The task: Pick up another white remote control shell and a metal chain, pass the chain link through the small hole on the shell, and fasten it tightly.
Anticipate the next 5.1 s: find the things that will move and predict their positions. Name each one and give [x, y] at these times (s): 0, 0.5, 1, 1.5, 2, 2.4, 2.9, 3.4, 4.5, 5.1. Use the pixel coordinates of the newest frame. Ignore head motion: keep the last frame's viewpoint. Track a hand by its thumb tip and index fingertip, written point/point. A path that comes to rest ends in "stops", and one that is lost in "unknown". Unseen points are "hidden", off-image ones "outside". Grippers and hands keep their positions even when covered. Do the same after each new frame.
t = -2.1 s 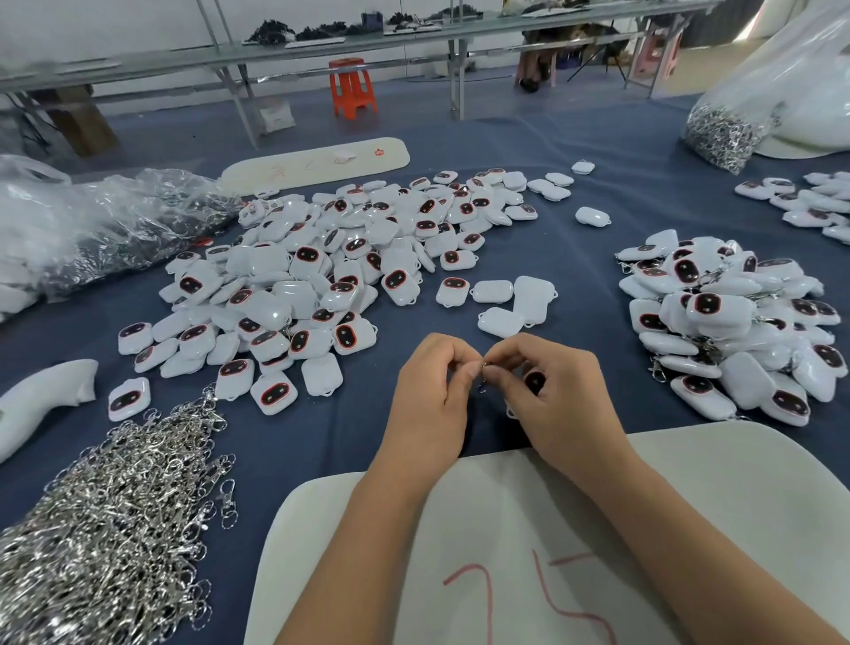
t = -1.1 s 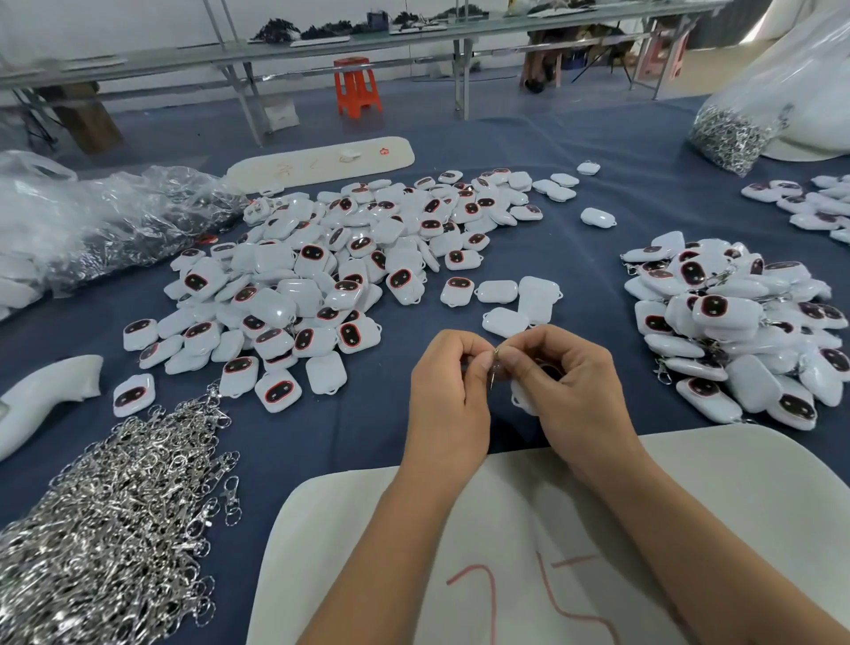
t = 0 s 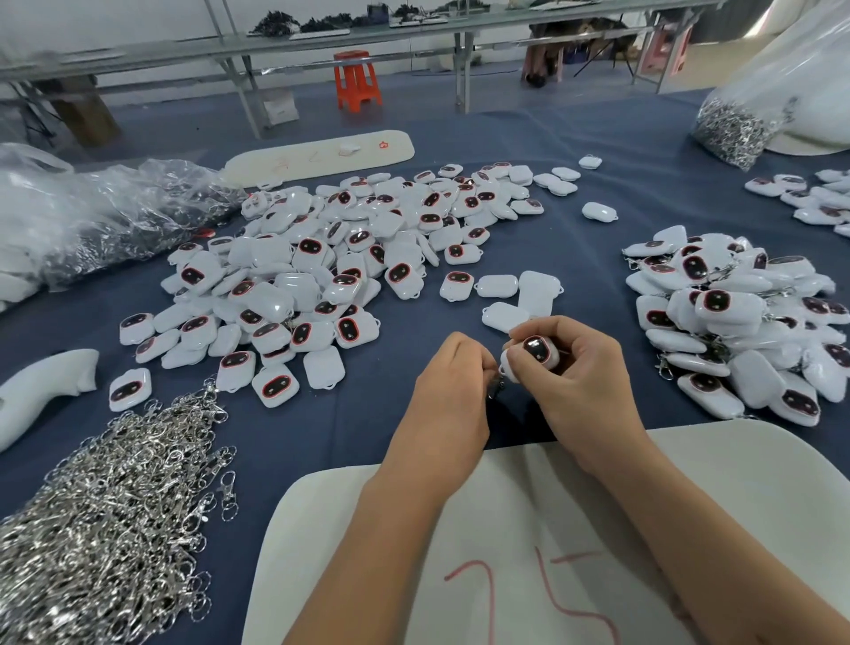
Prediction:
white remote control shell: [530, 356] [527, 357] [535, 350] [530, 356] [526, 340] [513, 347] [517, 336] [509, 347] [510, 341] [549, 327]
metal chain with clasp: [495, 383] [496, 377] [499, 370] [500, 374] [504, 363] [495, 363] [483, 363] hidden hidden [508, 340]
left hand: [471, 378]/[487, 386] [470, 401]/[490, 387] [492, 366]/[499, 364] [477, 376]/[486, 373] [487, 353]/[496, 359] [459, 379]/[476, 376] [478, 352]/[465, 346] [459, 369]/[472, 369] [461, 353]/[472, 361] [502, 343]/[502, 339]
right hand: [512, 351]/[513, 345] [506, 353]/[508, 348] [519, 341]/[524, 335] [507, 355]/[513, 345] [521, 330]/[518, 322] [490, 359]/[498, 334] [507, 346]/[507, 317] [502, 354]/[498, 323] [504, 352]/[505, 324] [548, 330]/[564, 305]

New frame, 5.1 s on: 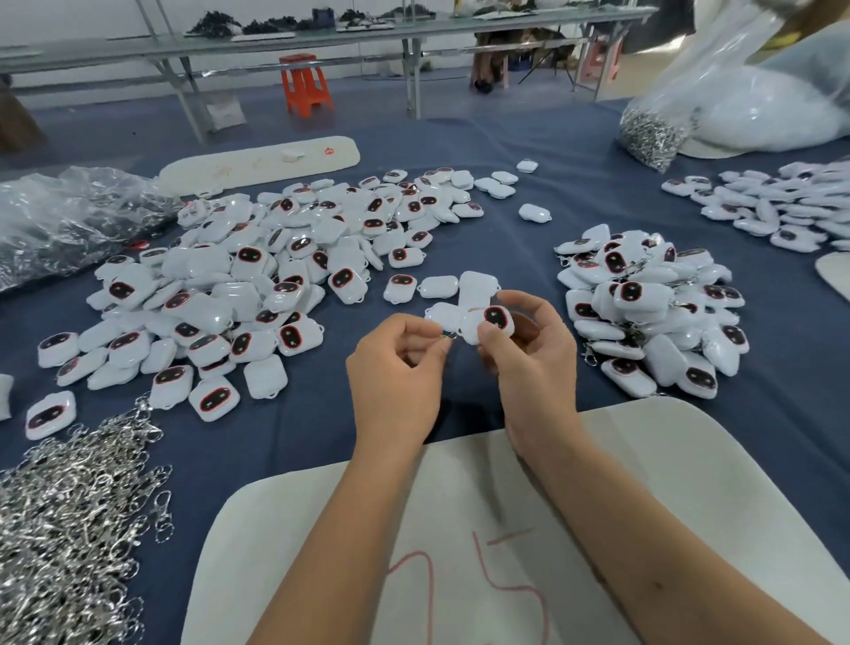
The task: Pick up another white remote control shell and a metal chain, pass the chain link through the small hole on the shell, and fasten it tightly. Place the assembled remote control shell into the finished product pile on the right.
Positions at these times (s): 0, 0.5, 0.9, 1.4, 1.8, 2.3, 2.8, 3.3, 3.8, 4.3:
white remote control shell: [486, 323] [529, 320] [564, 318] stops
metal chain with clasp: [449, 338] [495, 326] [530, 318] stops
white remote control shell: [445, 317] [440, 316] [436, 316] [292, 404] [274, 405] [250, 407] [369, 377] hidden hidden hidden
metal chain with clasp: hidden hidden hidden hidden hidden hidden [317, 406] [398, 353] [398, 346] [399, 341]
bunch of metal chains: [66, 525] [66, 525] [66, 525] [66, 525] [60, 529] [166, 480] [267, 435] [225, 433] stops
left hand: [441, 341]/[440, 337] [469, 314]/[456, 290] [439, 307]/[449, 326] [264, 387]/[256, 388] [158, 447]/[51, 460] [231, 399]/[204, 392] [243, 348]/[234, 350] [378, 355]/[397, 355] [394, 352]/[397, 349] [388, 366]/[380, 334]
right hand: [483, 326]/[497, 302] [545, 320]/[559, 268] [455, 361]/[448, 299] [282, 424]/[264, 393] [132, 529]/[163, 455] [258, 417]/[242, 416] [320, 390]/[325, 400] [410, 354]/[409, 358] [409, 350]/[407, 360] [416, 344]/[412, 354]

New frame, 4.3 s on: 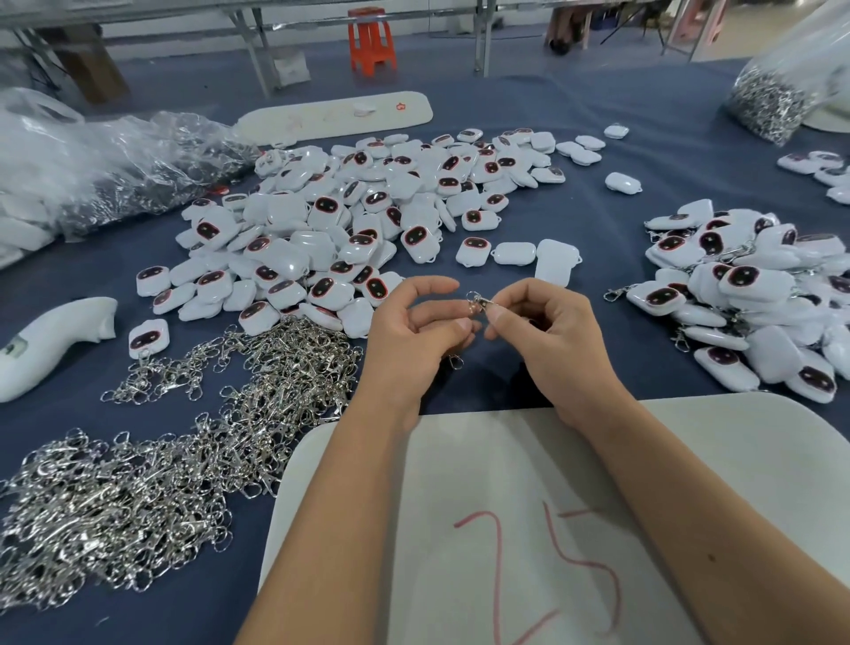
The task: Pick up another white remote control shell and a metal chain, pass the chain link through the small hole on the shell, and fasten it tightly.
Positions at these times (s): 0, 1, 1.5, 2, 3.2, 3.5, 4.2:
metal chain with clasp: [475, 303] [481, 315] [478, 311] [485, 311] [488, 323] [486, 322] [494, 314]
left hand: [460, 328]/[456, 295] [472, 315]/[471, 305] [469, 312]/[475, 310] [478, 317]/[480, 312] [476, 321]/[483, 323] [474, 319]/[483, 321] [476, 307]/[489, 315]

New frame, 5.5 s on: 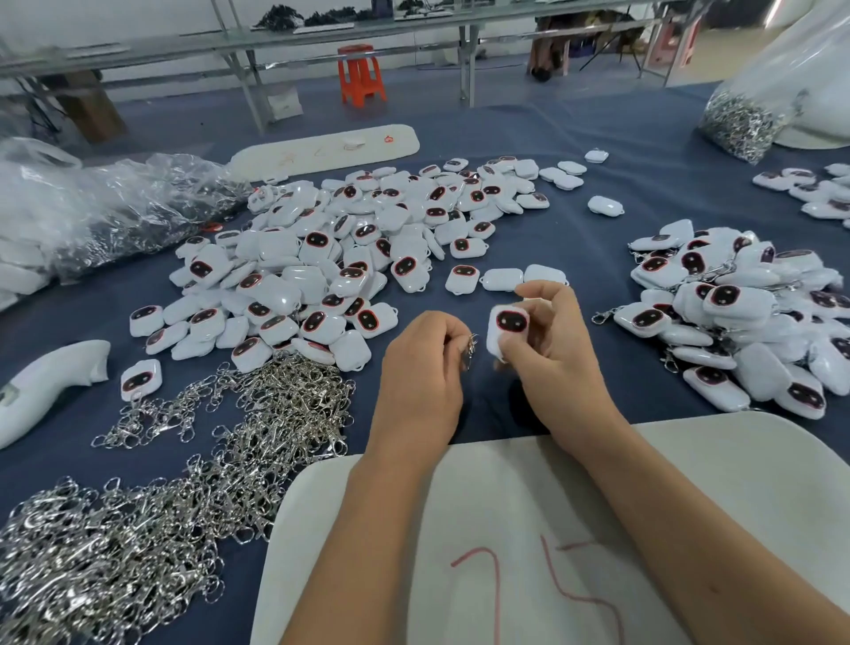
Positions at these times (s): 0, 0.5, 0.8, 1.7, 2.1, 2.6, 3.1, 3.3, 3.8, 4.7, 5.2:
white remote control shell: [507, 331] [525, 331] [530, 334] [534, 336] [532, 338] [536, 330] [532, 334] [523, 334] [516, 320] [503, 317] [498, 313]
metal chain with clasp: [469, 351] [491, 364] [498, 371] [502, 371] [501, 370] [500, 362] [499, 354] [488, 356] [484, 342] [480, 349] [469, 334]
left hand: [449, 339]/[462, 349] [470, 352]/[483, 363] [478, 355]/[490, 365] [481, 358]/[494, 368] [478, 361]/[493, 368] [486, 341]/[496, 339] [484, 343]/[496, 344] [471, 346]/[481, 352] [478, 330]/[476, 320] [465, 332]/[472, 323] [453, 326]/[466, 328]
right hand: [506, 331]/[515, 301] [514, 310]/[519, 312] [518, 310]/[536, 315] [521, 317]/[542, 321] [522, 320]/[544, 325] [529, 306]/[555, 323] [522, 309]/[549, 325] [510, 313]/[548, 325] [511, 306]/[517, 304] [503, 315]/[501, 298] [491, 333]/[495, 294]

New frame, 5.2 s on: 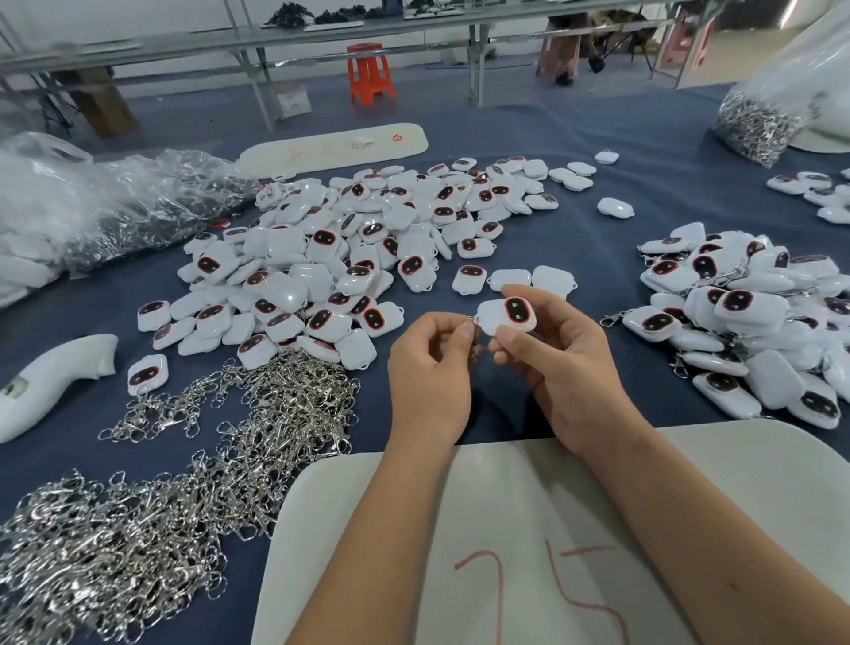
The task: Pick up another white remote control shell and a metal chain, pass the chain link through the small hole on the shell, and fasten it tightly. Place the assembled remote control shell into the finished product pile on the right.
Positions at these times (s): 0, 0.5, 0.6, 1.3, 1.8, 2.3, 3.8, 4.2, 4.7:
white remote control shell: [506, 315] [499, 324] [498, 328] [505, 316] [503, 323] [507, 312] hidden [643, 328] [643, 328]
metal chain with clasp: [475, 335] [475, 334] [475, 334] [474, 332] [469, 337] [476, 320] hidden [609, 320] [609, 320]
white remote control shell: [549, 297] [549, 297] [549, 297] [549, 297] [549, 297] [549, 297] [549, 297] [533, 308] [470, 351]
left hand: [460, 328]/[473, 329] [452, 337]/[460, 341] [455, 344]/[461, 345] [461, 326]/[475, 334] [454, 334]/[462, 342] [472, 325]/[486, 326] [542, 315]/[541, 276] [534, 311]/[530, 337] [420, 339]/[434, 342]
right hand: [498, 335]/[503, 295] [491, 343]/[497, 309] [485, 349]/[495, 313] [501, 329]/[498, 299] [494, 337]/[495, 308] [505, 327]/[497, 296] [621, 305]/[664, 264] [551, 329]/[532, 286] [464, 360]/[452, 340]

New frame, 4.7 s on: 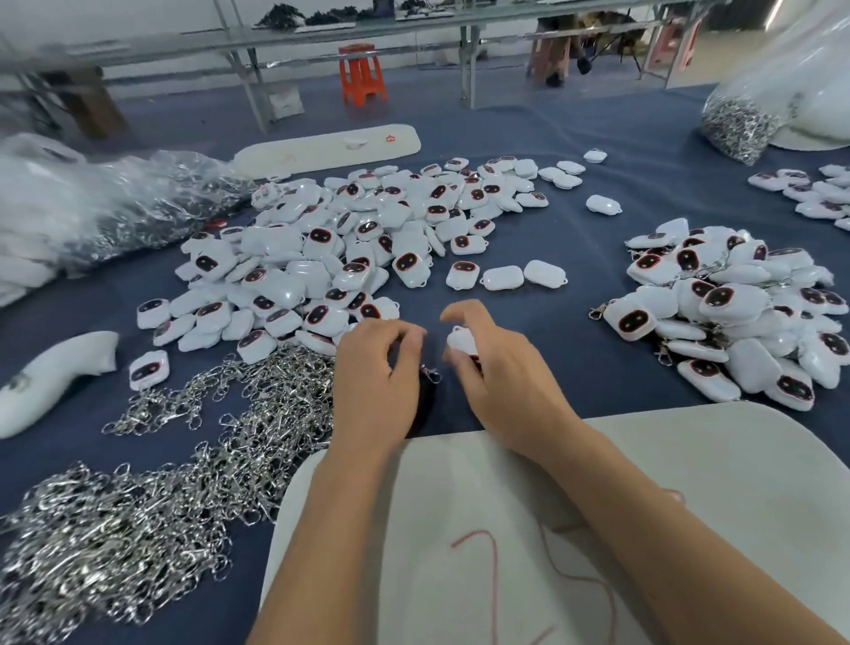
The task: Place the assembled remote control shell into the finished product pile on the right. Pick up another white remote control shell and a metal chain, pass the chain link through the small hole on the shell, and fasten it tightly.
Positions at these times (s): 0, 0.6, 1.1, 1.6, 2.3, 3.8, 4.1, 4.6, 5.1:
white remote control shell: [464, 343] [468, 354] [500, 346] [503, 347] [516, 341] [519, 341] [518, 341] [529, 339] [533, 333]
metal chain with clasp: [429, 374] [445, 354] [452, 347] [461, 339] [471, 335] [472, 330] [471, 331] [477, 323] [487, 315]
left hand: [415, 331]/[428, 334] [427, 363]/[432, 359] [449, 337]/[434, 332] [457, 333]/[442, 332] [462, 344]/[464, 347] [460, 337]/[469, 340] [457, 332]/[467, 345] [461, 322]/[476, 334] [471, 313]/[481, 318]
right hand: [458, 351]/[446, 332] [438, 379]/[439, 354] [464, 346]/[461, 325] [461, 345]/[458, 344] [480, 336]/[475, 339] [483, 331]/[474, 327] [485, 331]/[474, 332] [495, 325]/[485, 326] [493, 317]/[487, 316]

